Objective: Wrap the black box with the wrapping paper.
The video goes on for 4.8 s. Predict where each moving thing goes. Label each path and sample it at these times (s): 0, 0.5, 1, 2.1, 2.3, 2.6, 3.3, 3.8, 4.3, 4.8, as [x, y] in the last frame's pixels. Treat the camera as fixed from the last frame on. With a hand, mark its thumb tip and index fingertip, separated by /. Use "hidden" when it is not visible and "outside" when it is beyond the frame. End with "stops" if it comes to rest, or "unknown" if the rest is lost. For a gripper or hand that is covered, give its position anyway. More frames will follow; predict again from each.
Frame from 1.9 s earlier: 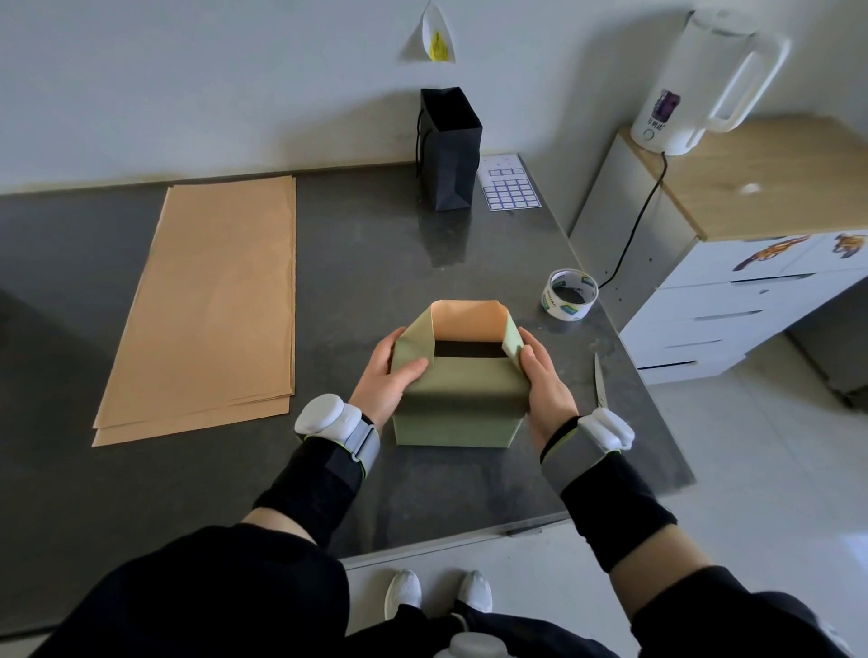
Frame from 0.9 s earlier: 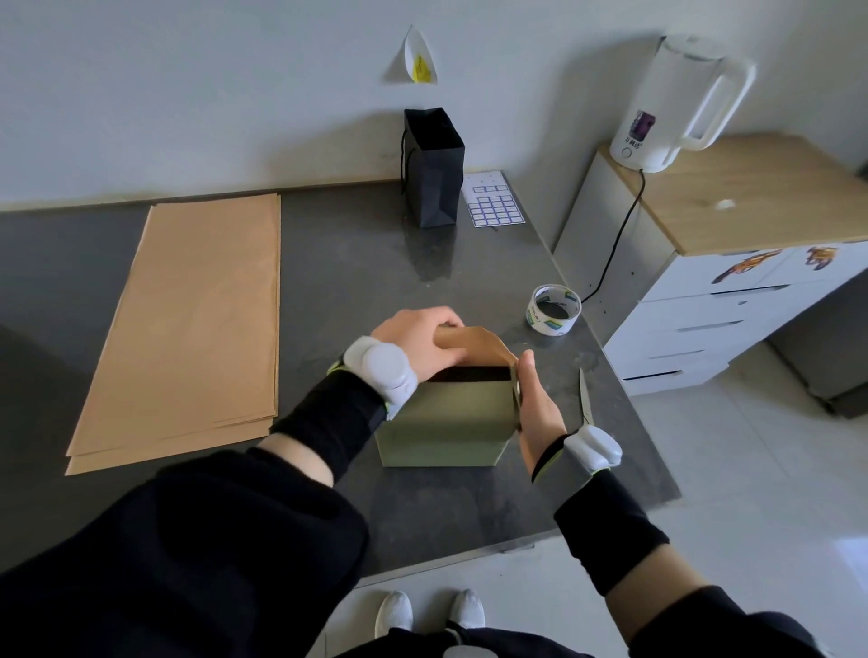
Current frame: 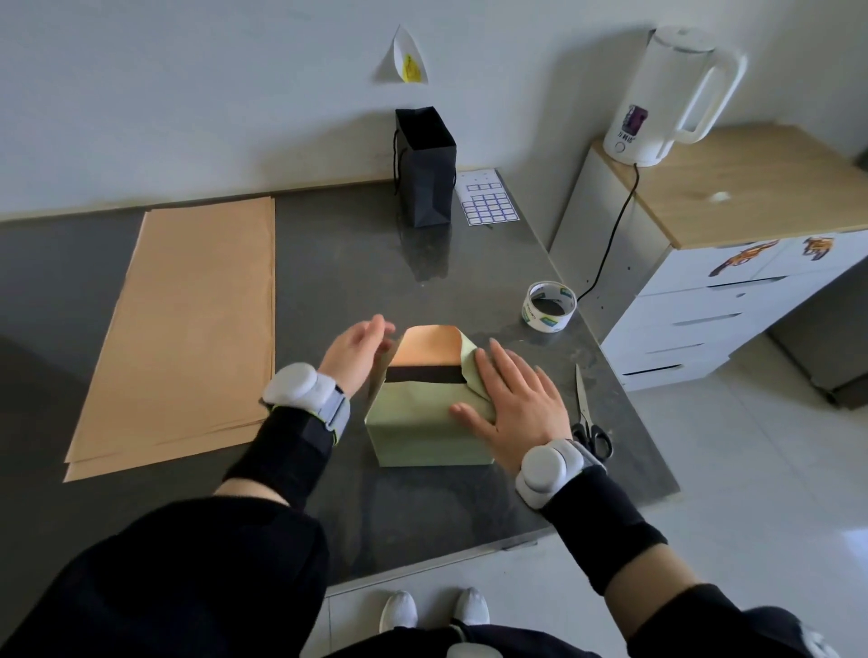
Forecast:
black box in green wrapping paper: [431, 403] [437, 411] [449, 408] [428, 406] [438, 401] [440, 405] [436, 411] stops
left hand: [382, 314]/[400, 333] [485, 339]/[461, 344] [477, 343]/[463, 349] [396, 362]/[366, 340] [424, 400]/[367, 351] [377, 376]/[387, 374] [396, 402]/[397, 375] [401, 414]/[402, 390] [408, 399]/[368, 323] [409, 391]/[366, 342]
right hand: [454, 399]/[477, 349] [453, 406]/[472, 351] [455, 403]/[466, 372] [450, 401]/[464, 352] [463, 389]/[507, 334] [508, 360]/[487, 371] [482, 398]/[483, 363] [464, 415]/[486, 391] [478, 383]/[509, 346] [476, 383]/[491, 341]

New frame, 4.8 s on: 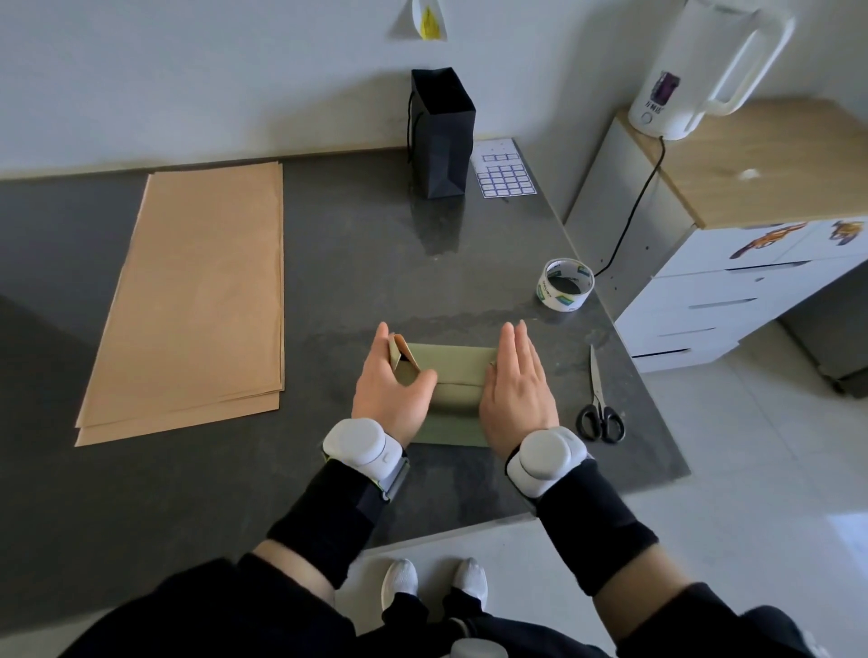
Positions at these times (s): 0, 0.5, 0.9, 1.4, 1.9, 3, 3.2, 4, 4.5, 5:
left hand: [426, 366]/[382, 315] [424, 356]/[402, 325] [424, 338]/[387, 297] [450, 362]/[390, 301] [444, 364]/[374, 303] [387, 341]/[379, 313] [418, 364]/[392, 319] [442, 377]/[426, 344] [444, 341]/[433, 346] [435, 343]/[430, 346]
right hand: [495, 360]/[512, 318] [499, 371]/[511, 333] [501, 351]/[525, 325] [465, 384]/[513, 322] [482, 376]/[534, 317] [465, 401]/[494, 329] [465, 400]/[494, 330] [473, 371]/[486, 337] [466, 373]/[487, 337] [484, 343]/[480, 345]

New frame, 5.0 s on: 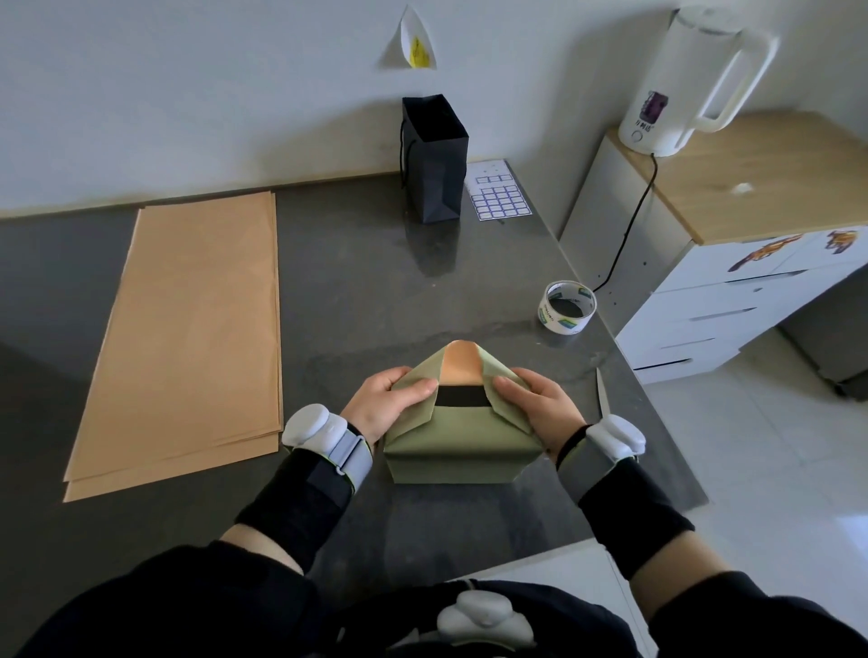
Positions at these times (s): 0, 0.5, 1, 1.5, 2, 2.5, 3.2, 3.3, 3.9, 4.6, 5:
black box in green wrapping paper: [458, 419] [461, 420] [462, 433] [460, 436] [461, 440] [460, 431] [461, 434] [462, 433] [461, 436] [470, 436] [460, 431]
left hand: [440, 382]/[435, 384] [443, 369]/[431, 376] [449, 389]/[436, 392] [442, 400]/[446, 397] [437, 441]/[437, 398] [425, 410]/[421, 376] [434, 424]/[435, 406] [433, 426]/[435, 413] [406, 385]/[425, 393] [473, 456]/[458, 386] [415, 417]/[372, 340]
right hand: [490, 379]/[486, 382] [480, 371]/[495, 383] [475, 396]/[473, 383] [466, 401]/[473, 390] [500, 432]/[481, 398] [495, 404]/[491, 372] [494, 426]/[490, 412] [491, 432]/[491, 421] [491, 430]/[500, 431] [547, 373]/[533, 349] [519, 413]/[516, 371]

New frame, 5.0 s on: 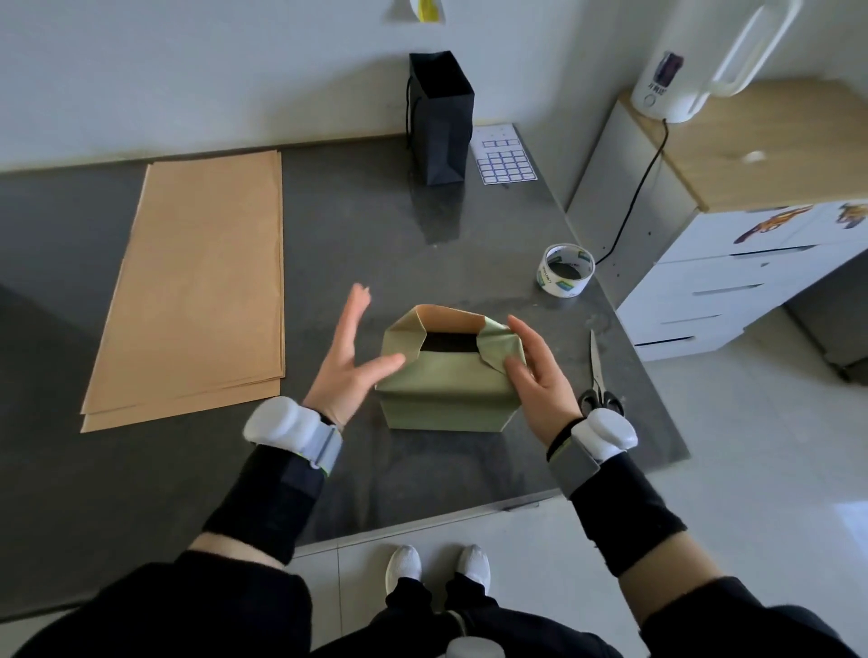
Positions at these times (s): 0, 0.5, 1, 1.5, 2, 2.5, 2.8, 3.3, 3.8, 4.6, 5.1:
left hand: [407, 355]/[368, 283] [418, 353]/[408, 321] [417, 355]/[407, 327] [416, 355]/[404, 328] [411, 353]/[406, 329] [410, 349]/[403, 314] [409, 350]/[407, 322] [409, 351]/[398, 314] [412, 354]/[403, 327] stops
right hand: [507, 358]/[506, 317] [500, 351]/[506, 315] [411, 336]/[412, 274] [385, 328]/[393, 323] [390, 339]/[392, 326] [376, 333]/[387, 324] [389, 299]/[401, 307] [376, 330]/[394, 319] [389, 317]/[390, 312] [395, 291]/[392, 299] [383, 336]/[390, 330]

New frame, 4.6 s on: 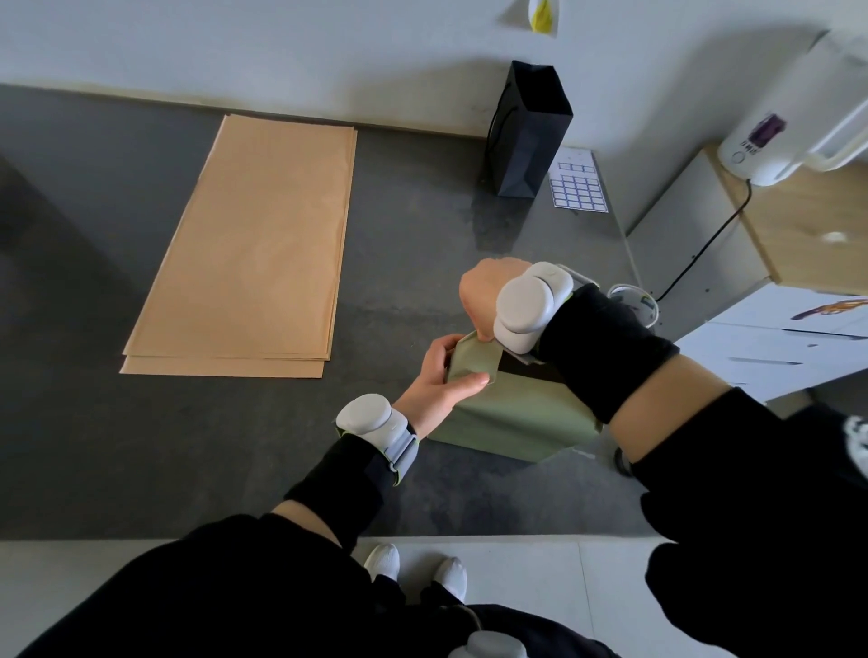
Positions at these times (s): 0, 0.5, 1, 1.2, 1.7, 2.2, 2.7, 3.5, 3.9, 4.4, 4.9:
black box in green wrapping paper: [514, 399] [513, 396] [510, 396] [512, 396] [526, 388] [530, 389] [522, 392] [520, 391] [520, 397] [524, 403] [528, 404]
left hand: [492, 374]/[477, 338] [477, 371]/[471, 344] [467, 343]/[474, 342] [468, 354]/[473, 349] [472, 347]/[472, 354] [476, 338]/[481, 341] [475, 337]/[476, 344] [494, 360]/[485, 340] [486, 364]/[490, 345] [492, 376]/[506, 363] [532, 406]/[499, 373]
right hand: [479, 305]/[476, 313] [455, 347]/[463, 342] [464, 343]/[464, 336] [461, 349]/[462, 342] [469, 443]/[475, 385] [477, 432]/[472, 379] [570, 415]/[608, 362] [570, 394]/[561, 357] [562, 392]/[586, 352] [562, 395]/[567, 388] [563, 398]/[578, 396]

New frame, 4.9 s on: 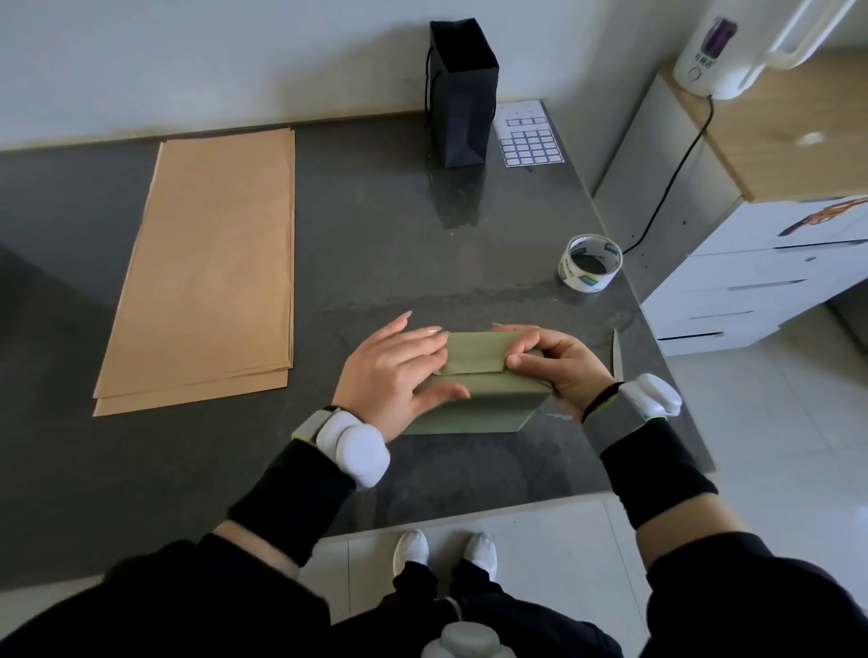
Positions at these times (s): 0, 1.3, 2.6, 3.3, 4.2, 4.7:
black box in green wrapping paper: [469, 380] [462, 391] [470, 385] [490, 398] stops
left hand: [469, 381]/[440, 353] [475, 386]/[477, 354] [468, 377]/[465, 345] [473, 393]/[464, 356] stops
right hand: [504, 368]/[516, 363] [498, 364]/[490, 342] [665, 415]/[676, 405] [734, 489]/[719, 500] [717, 483]/[716, 487] [652, 545]/[641, 547]

